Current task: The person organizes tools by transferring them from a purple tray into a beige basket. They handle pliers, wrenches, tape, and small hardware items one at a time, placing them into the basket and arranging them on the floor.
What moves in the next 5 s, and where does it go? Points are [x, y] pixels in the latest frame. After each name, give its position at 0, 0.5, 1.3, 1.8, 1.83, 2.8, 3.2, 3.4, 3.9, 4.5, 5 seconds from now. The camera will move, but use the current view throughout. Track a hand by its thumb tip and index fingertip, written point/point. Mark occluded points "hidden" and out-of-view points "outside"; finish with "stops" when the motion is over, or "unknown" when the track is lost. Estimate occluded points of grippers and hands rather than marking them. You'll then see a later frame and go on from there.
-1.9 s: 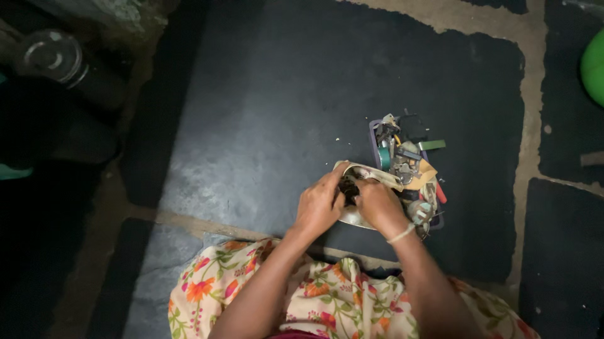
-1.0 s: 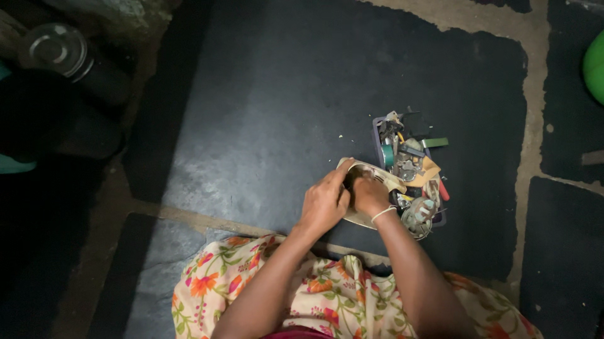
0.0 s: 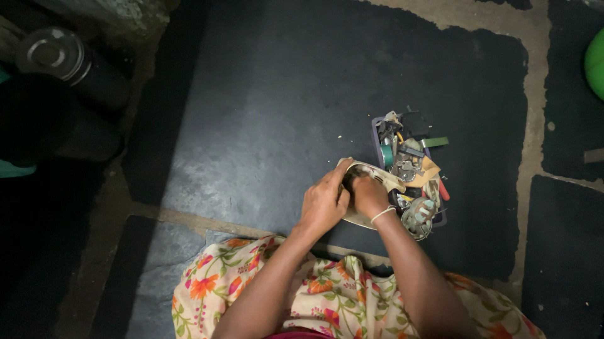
thin dark metal rod: hidden hidden [447, 183] [433, 184] [432, 184] hidden hidden hidden hidden hidden hidden
small black cylinder with pale tip: hidden hidden hidden hidden hidden hidden hidden hidden hidden [435, 168] [472, 175]
right hand: [357, 191]/[356, 189] [358, 197]/[354, 190] [437, 190]/[437, 179] [430, 187]/[425, 182] [431, 187]/[426, 182] [362, 204]/[357, 189] [357, 200]/[356, 192] [355, 200]/[354, 192] [362, 200]/[356, 194] [428, 169]/[423, 162] [431, 172]/[427, 166]

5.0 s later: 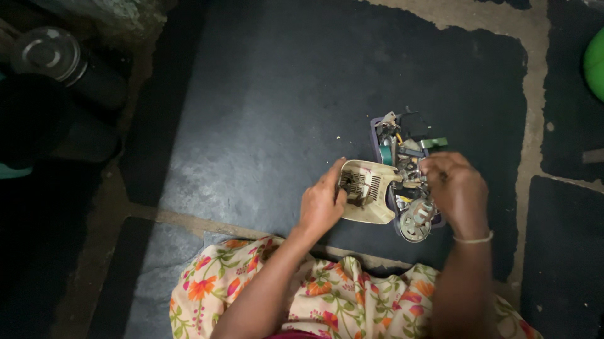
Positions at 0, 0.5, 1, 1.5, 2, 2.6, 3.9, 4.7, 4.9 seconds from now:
small black cylinder with pale tip: [470, 173] [517, 182] stops
left hand: [339, 191]/[340, 156] [340, 192]/[342, 158] [342, 192]/[343, 158] [341, 191]/[342, 155] [339, 189]/[341, 155] [341, 191]/[342, 156] [343, 190]/[354, 157] stops
right hand: [429, 171]/[426, 165] [361, 200]/[360, 201] [355, 199]/[358, 201] [356, 194]/[356, 197] [394, 194]/[378, 191] [434, 168]/[424, 157] [370, 202]/[357, 192] [362, 188]/[358, 173] [365, 185]/[359, 174]

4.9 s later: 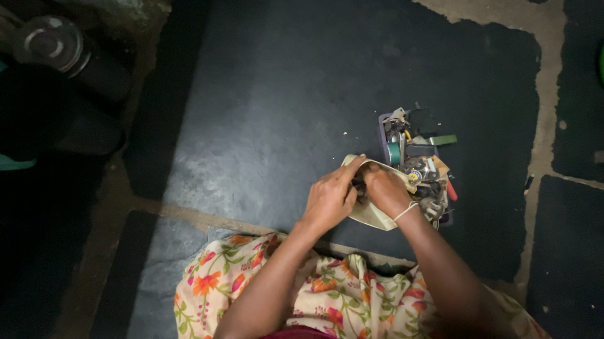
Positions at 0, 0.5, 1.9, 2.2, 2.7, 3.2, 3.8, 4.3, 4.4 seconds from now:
long silver bolt: hidden hidden hidden hidden hidden [432, 165] [417, 162] stops
left hand: [350, 188]/[362, 154] [350, 188]/[361, 154] [347, 186]/[356, 153] [347, 184]/[352, 152] [346, 186]/[352, 154] [345, 185]/[349, 152] [352, 189]/[362, 156] stops
right hand: [370, 183]/[364, 172] [359, 193]/[354, 178] [364, 196]/[368, 196] [393, 194]/[389, 190] [440, 181]/[434, 170] [447, 169]/[446, 163] [432, 188]/[430, 181] [367, 195]/[360, 186] [366, 188]/[365, 181]

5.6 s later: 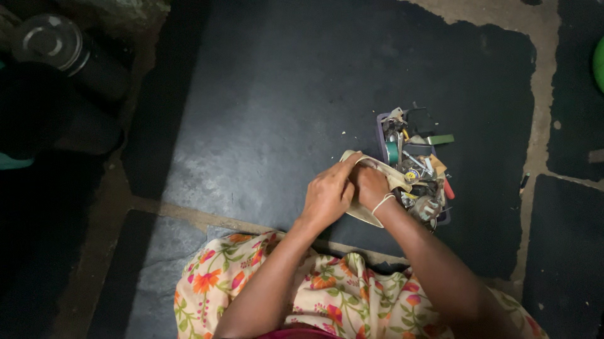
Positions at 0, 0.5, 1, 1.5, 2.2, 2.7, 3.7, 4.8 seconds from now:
beige plastic basket: [371, 188] [372, 188] [369, 178] [374, 183] [372, 187] [371, 188] [372, 188] [352, 168]
short metal bolt: hidden hidden [392, 185] [456, 169] hidden hidden hidden hidden
left hand: [347, 183]/[358, 152] [350, 181]/[358, 152] [342, 177]/[340, 147] [345, 180]/[349, 148] [352, 184]/[358, 157] [350, 184]/[357, 157] [349, 183]/[358, 157] [333, 175]/[313, 138]
right hand: [351, 179]/[350, 174] [362, 178]/[362, 175] [393, 191]/[394, 178] [461, 173]/[461, 163] [372, 195]/[372, 198] [372, 185]/[367, 182] [371, 205]/[368, 207] [432, 172]/[433, 163]

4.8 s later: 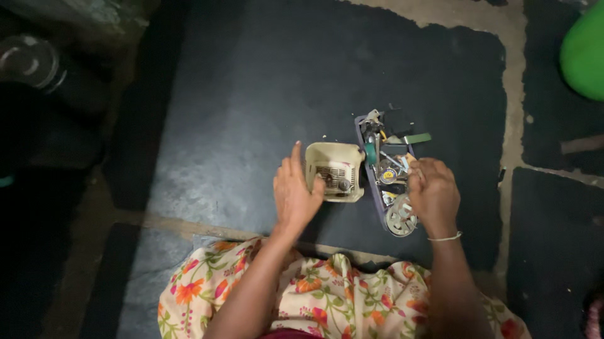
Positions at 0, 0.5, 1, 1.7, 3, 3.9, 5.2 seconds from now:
left hand: [317, 181]/[295, 145] [332, 193]/[336, 167] [329, 192]/[331, 164] [331, 192]/[333, 167] [337, 196]/[344, 172] [338, 195]/[347, 178] [341, 194]/[347, 177]
right hand: [413, 173]/[414, 164] [416, 168]/[419, 167] [360, 196]/[355, 191] [427, 176]/[422, 171] [366, 185]/[366, 177] [413, 179]/[417, 184] [404, 175]/[414, 171]

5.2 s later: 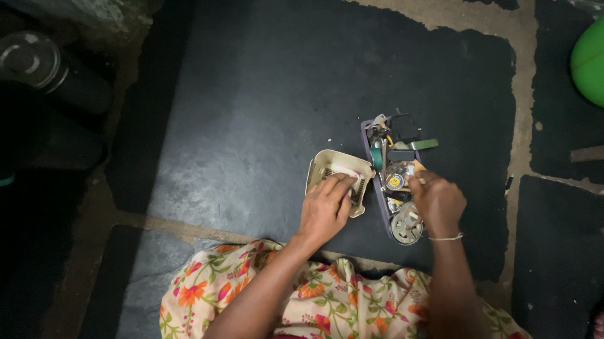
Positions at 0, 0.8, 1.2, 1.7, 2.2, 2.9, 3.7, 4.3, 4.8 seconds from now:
small round yellow and blue cap: [395, 180] [395, 180] [395, 180] [395, 181] [363, 199] hidden hidden hidden hidden
small white plastic piece: [411, 170] [362, 196] hidden hidden hidden hidden hidden hidden hidden
right hand: [409, 178]/[419, 174] [364, 202]/[361, 190] [400, 188]/[409, 177] [389, 192]/[402, 174] [361, 210]/[366, 194] [429, 190]/[436, 199] [424, 192]/[422, 195] [398, 184]/[398, 181] [399, 223]/[423, 190]

